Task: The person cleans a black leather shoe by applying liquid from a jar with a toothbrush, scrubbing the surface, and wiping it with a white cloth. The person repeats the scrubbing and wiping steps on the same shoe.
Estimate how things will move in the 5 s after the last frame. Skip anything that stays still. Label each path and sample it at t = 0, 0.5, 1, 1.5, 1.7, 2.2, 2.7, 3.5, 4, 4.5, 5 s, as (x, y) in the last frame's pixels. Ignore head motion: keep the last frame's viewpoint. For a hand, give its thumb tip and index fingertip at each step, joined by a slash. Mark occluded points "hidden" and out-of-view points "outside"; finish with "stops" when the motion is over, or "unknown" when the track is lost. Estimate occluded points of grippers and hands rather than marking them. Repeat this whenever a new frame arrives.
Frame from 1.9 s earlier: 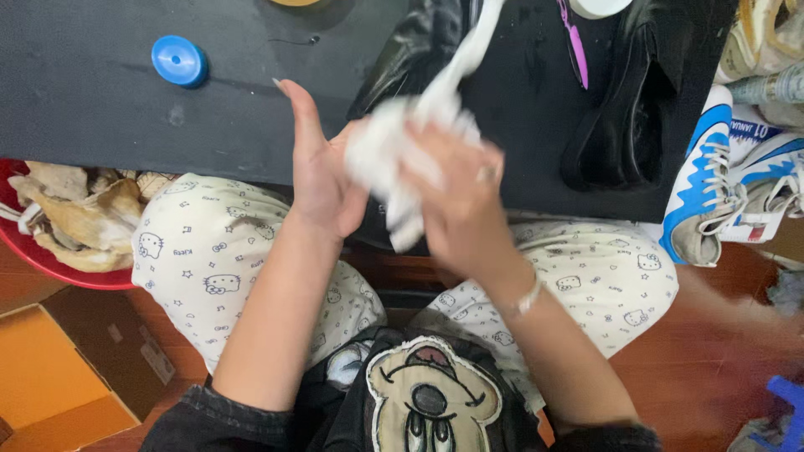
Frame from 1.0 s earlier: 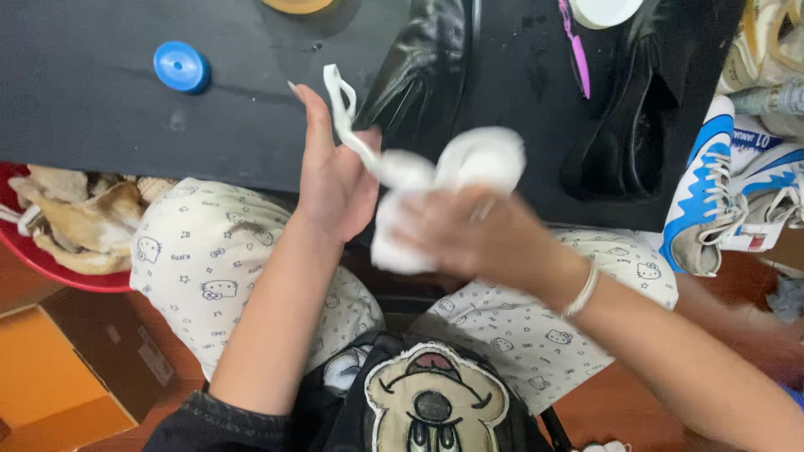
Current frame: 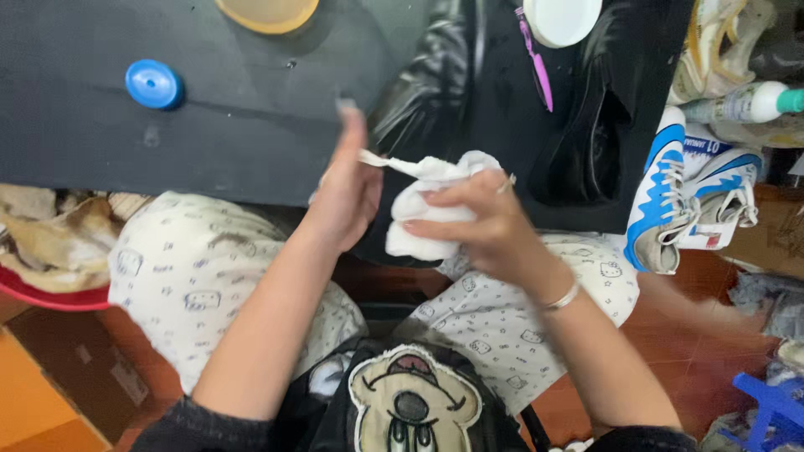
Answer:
black leather shoe: (427, 113) (425, 153) (373, 179) (399, 201) (391, 172) (386, 153) (397, 201) (393, 173) (404, 158) (384, 175) (349, 164)
white cloth: (433, 201) (626, 194) (432, 167) (496, 153) (401, 200) (379, 184) (488, 174) (554, 267) (583, 77) (524, 155) (524, 155)
pink-purple toothbrush: (535, 56) (535, 56) (535, 56) (535, 56) (535, 56) (535, 56) (535, 56) (535, 56) (535, 56) (525, 19) outside
left hand: (361, 131)/(408, 147) (399, 251)/(407, 234) (392, 268)/(397, 239) (398, 277)/(412, 238) (401, 273)/(407, 246) (403, 267)/(407, 243) (396, 268)/(399, 246) (375, 260)/(381, 214) (319, 196)/(349, 183) (308, 55)/(388, 128) (291, 15)/(372, 101)
right hand: (446, 225)/(419, 220) (639, 205)/(657, 170) (447, 206)/(429, 170) (480, 186)/(471, 154) (412, 213)/(396, 187) (392, 212)/(369, 173) (492, 208)/(476, 179) (592, 286)/(558, 251) (604, 82)/(602, 52) (522, 70)/(540, 72) (567, 48)/(576, 35)

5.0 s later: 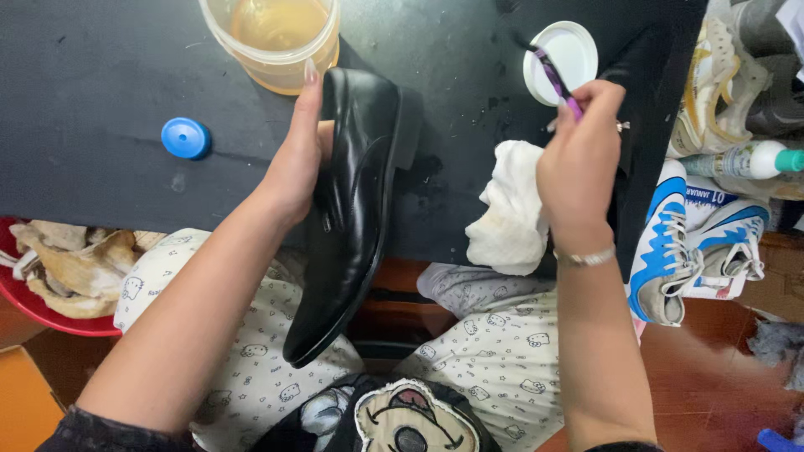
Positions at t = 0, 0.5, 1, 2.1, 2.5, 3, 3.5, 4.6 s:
black leather shoe: (352, 207) (352, 228) (353, 230) (365, 219) (438, 217) (477, 210) (484, 222) (454, 240)
pink-purple toothbrush: (553, 75) (418, 256) (426, 235) (462, 219) (510, 237) (498, 283) (538, 272) (513, 301)
left hand: (307, 78)/(378, 148) (349, 85)/(369, 180) (348, 90)/(351, 179) (330, 56)/(415, 115) (371, 147)/(437, 179) (333, 211)/(462, 191) (298, 302)/(471, 188) (530, 384)/(522, 275)
right hand: (562, 110)/(571, 100) (453, 249)/(457, 245) (466, 235)/(484, 237) (481, 237)/(488, 237) (512, 255)/(516, 259) (507, 304)/(506, 304) (519, 315)/(510, 316) (544, 318)/(551, 317)

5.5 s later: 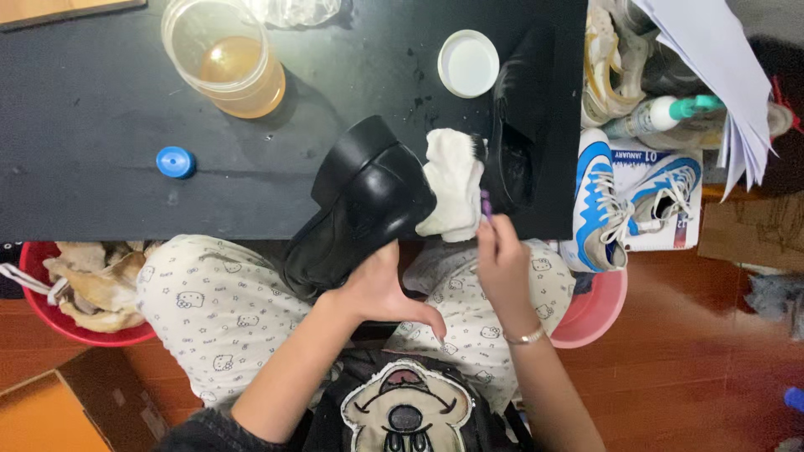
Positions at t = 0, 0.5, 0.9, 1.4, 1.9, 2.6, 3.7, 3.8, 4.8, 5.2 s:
black leather shoe: (358, 207) (349, 170) (326, 198) (327, 178) (311, 197) (329, 199) (320, 220) (313, 219) (295, 205) (310, 211)
white cloth: (451, 183) (447, 161) (454, 166) (398, 95) (333, 102) (340, 251) (342, 193) (348, 216) (394, 137) (427, 144)
pink-purple toothbrush: (484, 195) (385, 189) stops
left hand: (442, 336)/(412, 205) (312, 258)/(359, 162) (289, 53)/(368, 107) (369, 160)/(346, 166) (285, 112)/(299, 158) (301, 114)/(339, 168) (323, 120)/(329, 178) (322, 123)/(334, 183) (403, 239)/(397, 181) (403, 235)/(405, 218)
right hand: (480, 227)/(476, 229) (448, 186)/(450, 161) (458, 175)/(472, 149) (409, 92)/(425, 71) (346, 89)/(354, 70) (340, 275)/(343, 265) (350, 177)/(359, 169) (337, 223)/(346, 214) (421, 139)/(411, 144) (461, 116)/(435, 126)

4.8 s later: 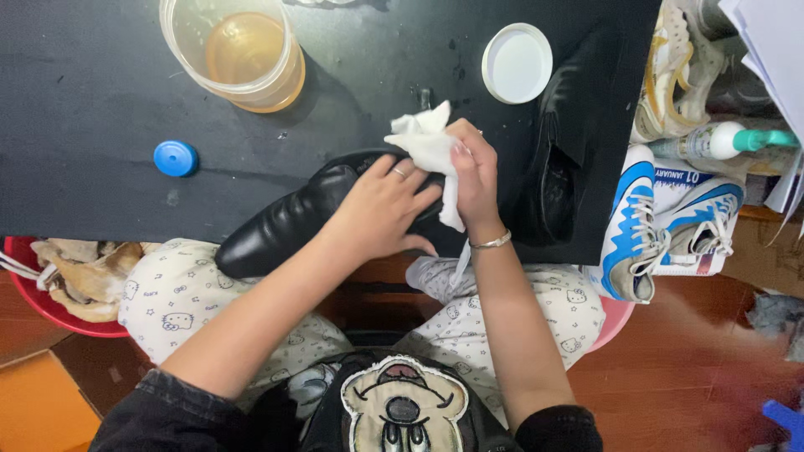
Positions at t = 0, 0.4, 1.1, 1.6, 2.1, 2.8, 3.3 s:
black leather shoe: (314, 211) (330, 219) (392, 165) (374, 160) (332, 167) (355, 259) (363, 241)
white cloth: (430, 144) (465, 154) (462, 246) (418, 186) (383, 308) (380, 145) (399, 126)
left hand: (428, 255)/(428, 192) (430, 252)/(432, 233) (368, 280)/(396, 262) (345, 271)/(355, 250) (311, 278)/(312, 246) (310, 240)/(312, 242) (315, 239)/(314, 256)
right hand: (458, 147)/(445, 149) (504, 123)/(474, 132) (451, 261)/(487, 242) (405, 214)/(418, 176) (408, 303)/(387, 284) (364, 199)/(344, 161) (402, 162)/(389, 121)

